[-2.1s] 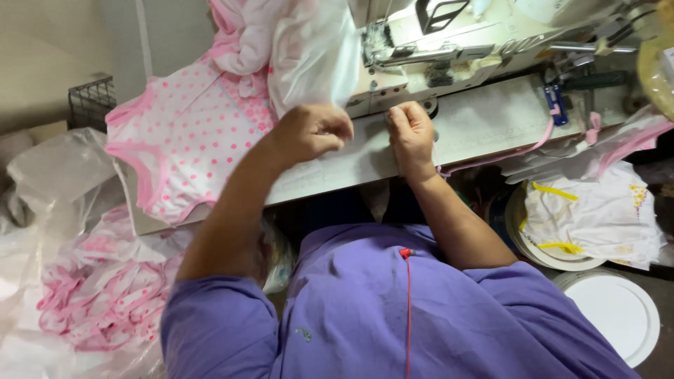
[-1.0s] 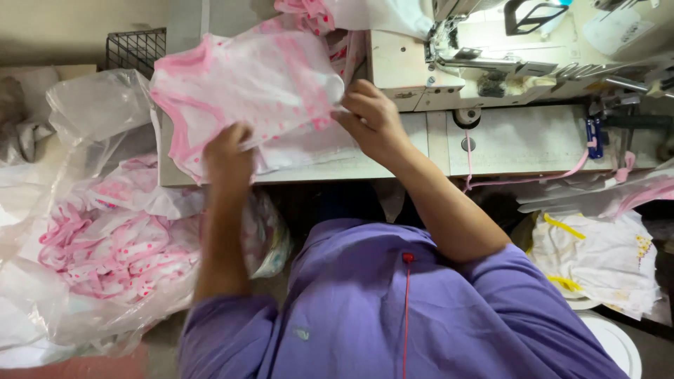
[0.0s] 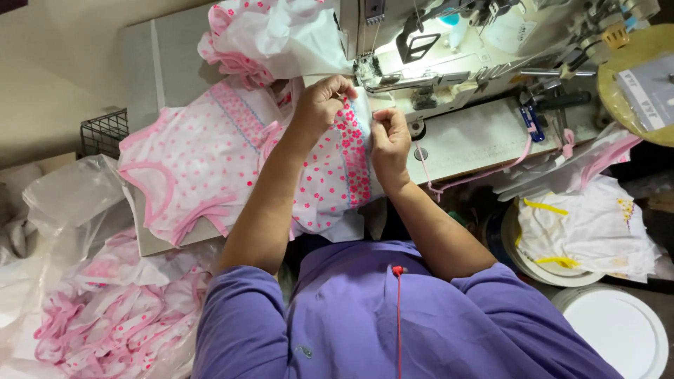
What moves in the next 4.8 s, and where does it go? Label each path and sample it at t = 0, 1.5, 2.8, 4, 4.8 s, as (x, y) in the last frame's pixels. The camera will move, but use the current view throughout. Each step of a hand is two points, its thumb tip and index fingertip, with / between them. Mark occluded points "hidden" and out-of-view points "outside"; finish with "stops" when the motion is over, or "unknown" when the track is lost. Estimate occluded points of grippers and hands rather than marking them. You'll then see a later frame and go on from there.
white baby top with pink flowers: (330, 166) (337, 140) (338, 131) (328, 107) (331, 84)
left hand: (338, 109)/(355, 98) (302, 163)/(311, 150) (320, 210)/(334, 198) (303, 156)/(316, 137) (349, 135)/(353, 117)
right hand: (375, 120)/(375, 118) (369, 128)/(367, 136) (379, 133)/(372, 143) (371, 122)/(368, 129) (381, 129)/(380, 135)

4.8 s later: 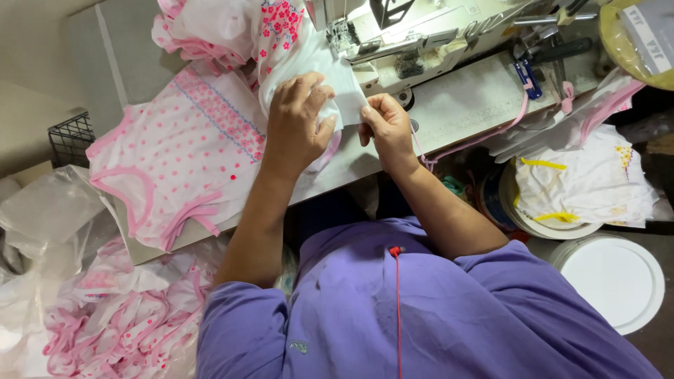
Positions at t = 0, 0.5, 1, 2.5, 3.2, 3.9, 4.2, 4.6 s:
white baby top with pink flowers: (300, 63) (292, 60) (289, 60) (267, 57) (232, 52) stops
white baby top with pink flowers: (181, 156) (181, 156) (181, 156) (181, 156) (153, 190) (142, 178) (239, 354) (293, 176)
left hand: (330, 117)/(331, 96) (360, 95)/(360, 98) (351, 94)/(358, 87) (169, 83)/(174, 72) (262, 175)/(251, 164) (157, 213)/(146, 196) (169, 370)/(165, 339) (318, 100)/(322, 65)
right hand: (364, 105)/(364, 112) (360, 122)/(367, 109) (359, 110)/(369, 133) (359, 131)/(360, 147) (282, 153)/(277, 156) (213, 130)/(199, 126) (368, 213)/(377, 190) (329, 95)/(324, 70)

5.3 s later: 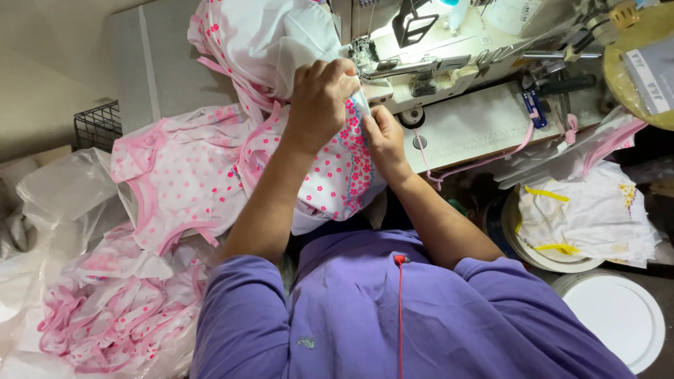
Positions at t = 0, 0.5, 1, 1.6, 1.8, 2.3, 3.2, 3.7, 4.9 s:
white baby top with pink flowers: (321, 163) (304, 149) (322, 134) (329, 106) (319, 106) (331, 122) (326, 101) (316, 75) (294, 91)
left hand: (346, 86)/(354, 85) (377, 105)/(361, 74) (356, 100)/(344, 64) (318, 67)/(325, 70) (329, 203)/(330, 195) (327, 170)/(328, 165) (302, 111)/(310, 100) (275, 56)/(283, 46) (269, 122)/(273, 117)
right hand: (365, 116)/(367, 126) (374, 115)/(367, 120) (367, 114)/(372, 125) (367, 113)/(371, 126) (369, 117)/(365, 124) (387, 120)/(372, 126) (374, 112)/(371, 121) (372, 115)/(371, 125) (363, 134)/(366, 141)

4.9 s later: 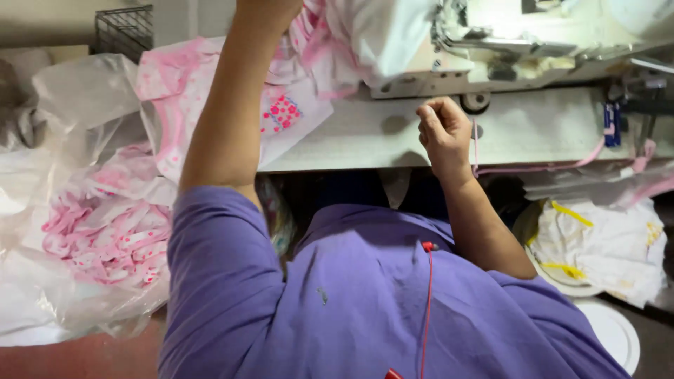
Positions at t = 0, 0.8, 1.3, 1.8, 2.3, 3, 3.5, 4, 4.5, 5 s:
white baby top with pink flowers: (363, 40) outside stops
white baby top with pink flowers: (216, 105) (210, 111) (331, 226) (370, 144) (377, 142) (372, 131) (384, 112) (385, 83) (381, 81) (383, 75)
left hand: (319, 70)/(326, 65) (275, 134)/(275, 131) (200, 255)/(211, 243) (422, 67)/(437, 31) (414, 53)/(442, 51) (438, 75)/(441, 27) (342, 113)/(356, 105) (336, 38)/(348, 26) (365, 151)/(368, 147) (366, 147)/(375, 137)
right hand: (423, 108)/(424, 117) (293, 124)/(285, 112) (468, 199)/(439, 173) (429, 76)/(449, 38) (433, 83)/(425, 92) (438, 82)/(432, 94) (433, 89)/(429, 98) (432, 91)/(427, 98) (436, 82)/(427, 95) (437, 86)/(432, 94)

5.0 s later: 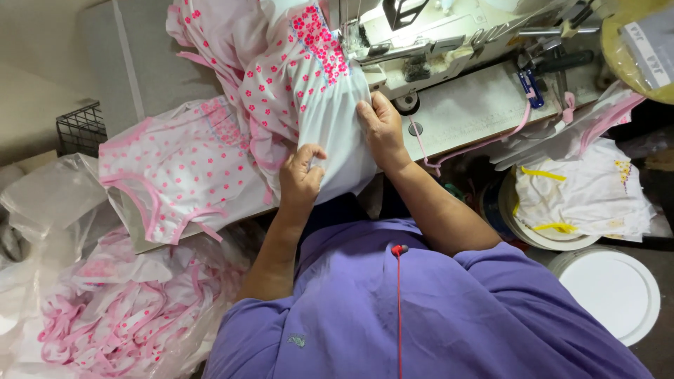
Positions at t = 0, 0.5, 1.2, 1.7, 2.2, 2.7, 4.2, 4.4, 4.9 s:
white baby top with pink flowers: (311, 105) (318, 95) (318, 58) (281, 51) (254, 75) (201, 38) stops
white baby top with pink flowers: (179, 171) (179, 171) (179, 171) (179, 171) (179, 171) (176, 171) (293, 164) (299, 162) (313, 159)
left hand: (318, 171)/(322, 160) (304, 142)/(311, 114) (300, 51)/(303, 29) (344, 85)/(350, 68) (222, 88)/(231, 71) (259, 159)/(258, 155) (320, 86)/(326, 62) (310, 91)/(329, 81) (330, 82)/(343, 78)
right hand: (363, 101)/(362, 109) (362, 99)/(360, 107) (362, 100)/(369, 115) (364, 96)/(368, 114) (356, 117)/(354, 122) (303, 142)/(299, 144) (344, 93)/(354, 81) (354, 110)/(356, 104) (352, 109)/(359, 121)

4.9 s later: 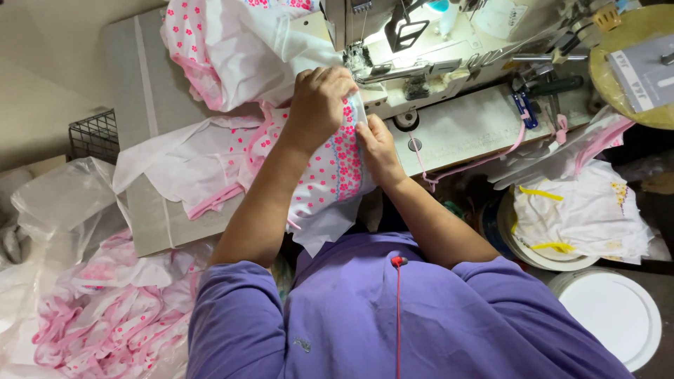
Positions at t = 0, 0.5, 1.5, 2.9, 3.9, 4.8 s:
white baby top with pink flowers: (321, 168) (304, 158) (321, 114) (331, 126) (325, 118) (317, 83)
left hand: (340, 97)/(352, 94) (368, 110)/(356, 78) (278, 108)/(284, 104) (312, 177)/(317, 168) (293, 185)/(309, 171) (366, 128)/(369, 101)
right hand: (359, 123)/(365, 134) (370, 119)/(361, 126) (367, 118)/(364, 128) (372, 132)/(368, 137) (367, 123)/(366, 129) (365, 110)/(368, 129)

